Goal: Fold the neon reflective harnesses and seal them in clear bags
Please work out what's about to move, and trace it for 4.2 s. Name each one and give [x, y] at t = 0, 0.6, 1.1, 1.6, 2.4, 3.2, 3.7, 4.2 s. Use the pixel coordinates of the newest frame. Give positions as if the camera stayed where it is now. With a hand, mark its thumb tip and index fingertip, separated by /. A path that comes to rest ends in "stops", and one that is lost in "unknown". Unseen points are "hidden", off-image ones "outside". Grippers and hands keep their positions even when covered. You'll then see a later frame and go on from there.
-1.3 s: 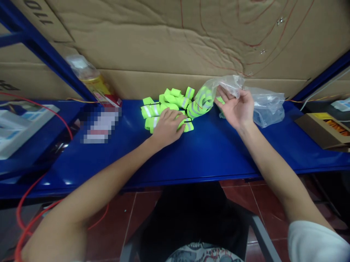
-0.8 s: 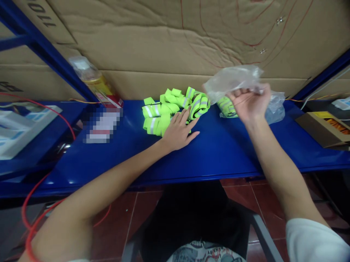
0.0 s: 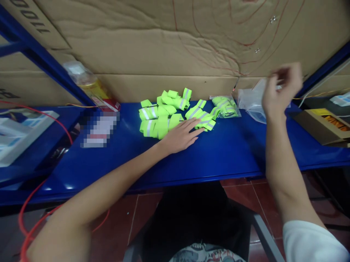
neon reflective harness: [201, 116] [201, 116] [201, 116] [201, 116] [206, 108] [214, 107] stops
clear plastic bag: [225, 107] [225, 93] [211, 103] [181, 100] [179, 106] [191, 114] stops
neon reflective harness: [224, 107] [226, 94] [212, 103] [186, 100] [182, 106] [193, 111] [190, 112] [190, 111]
left hand: [197, 137]/[203, 129] [197, 139]/[204, 128] [190, 124]/[190, 120] [173, 108]/[170, 113] [175, 114]/[172, 118] [189, 128]/[190, 130] [191, 129]/[191, 129] [193, 130]/[191, 129]
right hand: [274, 79]/[266, 75] [230, 93]/[229, 87] [231, 87]/[214, 94] [216, 97]/[206, 92] [204, 119]/[203, 113] [191, 127]/[200, 130] [194, 128]/[198, 129] [191, 128]/[194, 130]

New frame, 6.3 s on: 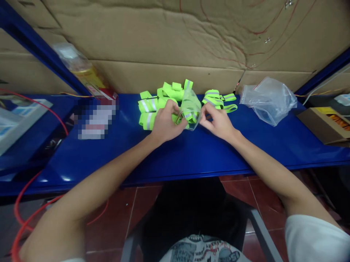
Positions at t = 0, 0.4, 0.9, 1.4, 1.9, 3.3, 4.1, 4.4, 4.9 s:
clear plastic bag: [191, 108] [189, 109] [213, 85] [259, 52] [262, 88] [256, 86] stops
neon reflective harness: [191, 107] [191, 109] [209, 88] [207, 100] [207, 100] [202, 101] [205, 98] stops
neon reflective harness: [153, 120] [153, 120] [153, 120] [153, 120] [173, 119] [183, 117] [198, 127] [190, 115] [190, 119]
left hand: [182, 119]/[180, 112] [174, 105]/[181, 102] [178, 104]/[172, 91] [183, 112]/[184, 109] [183, 113]/[176, 112] [180, 121]/[183, 107] [188, 134]/[192, 115] [172, 117]/[174, 106] [188, 123]/[186, 112]
right hand: [201, 117]/[202, 117] [206, 103]/[206, 96] [235, 79]/[233, 82] [280, 62]/[278, 61] [277, 89]/[286, 80] [195, 138]/[191, 108] [204, 114]/[216, 121] [201, 116]/[202, 105] [197, 123]/[196, 113]

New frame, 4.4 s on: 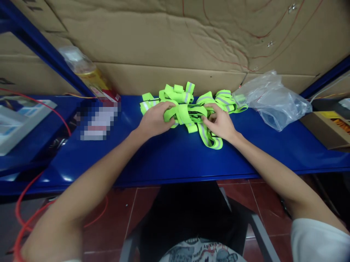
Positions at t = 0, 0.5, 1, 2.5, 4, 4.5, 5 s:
neon reflective harness: [191, 118] [193, 122] [190, 122] [193, 120] [194, 132] [194, 133] [222, 106]
left hand: [174, 119]/[176, 108] [189, 125]/[187, 114] [175, 116]/[177, 107] [179, 116]/[176, 108] [179, 101]/[176, 102] [175, 97]/[180, 101] [185, 128]/[175, 127]
right hand: [203, 119]/[203, 107] [198, 126]/[198, 115] [197, 122]/[196, 112] [220, 101]/[219, 116] [194, 140]/[195, 120] [195, 136]/[196, 132] [253, 81]/[257, 75]

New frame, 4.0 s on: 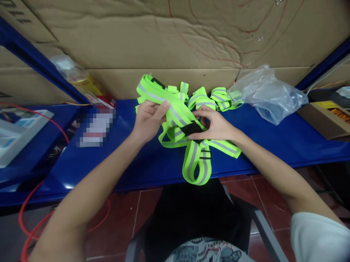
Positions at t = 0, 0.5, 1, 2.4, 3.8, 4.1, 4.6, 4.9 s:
neon reflective harness: [189, 131] [189, 132] [214, 104] [203, 106] [194, 100] [193, 101] [199, 103] [199, 102]
left hand: [171, 101]/[169, 103] [166, 98]/[173, 101] [181, 128]/[170, 128] [162, 98]/[164, 108] [136, 93]/[133, 87] [139, 85]/[148, 96] [153, 91]/[149, 101] [151, 96]/[154, 95]
right hand: [189, 140]/[190, 120] [189, 135]/[191, 131] [243, 76]/[247, 69] [232, 85]/[234, 79] [229, 85]/[238, 78] [230, 86]/[237, 80] [232, 85]/[240, 78] [234, 83]/[243, 79]

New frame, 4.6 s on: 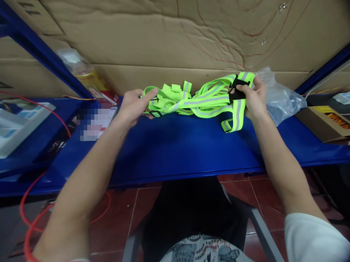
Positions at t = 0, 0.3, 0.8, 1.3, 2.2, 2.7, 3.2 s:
neon reflective harness: [202, 102] [202, 101] [205, 102] [207, 107] [187, 116] stops
left hand: [158, 89]/[153, 98] [157, 93]/[159, 92] [159, 107]/[156, 94] [153, 115]/[154, 106] [199, 130]/[200, 105] [194, 124]/[201, 118] [177, 108]/[181, 98]
right hand: [235, 86]/[243, 79] [236, 84]/[245, 80] [240, 81]/[251, 76] [240, 83]/[245, 73] [205, 115]/[208, 106] [199, 110]/[209, 102] [214, 100]/[222, 93]

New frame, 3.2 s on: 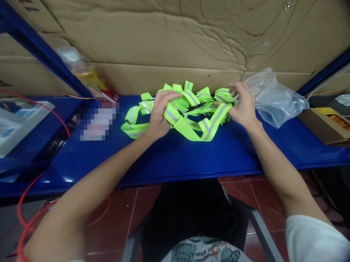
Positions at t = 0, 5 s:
neon reflective harness: [186, 116] [213, 98]
left hand: [178, 108]/[182, 98] [121, 27]/[94, 8]
right hand: [216, 101]/[224, 93] outside/[299, 14]

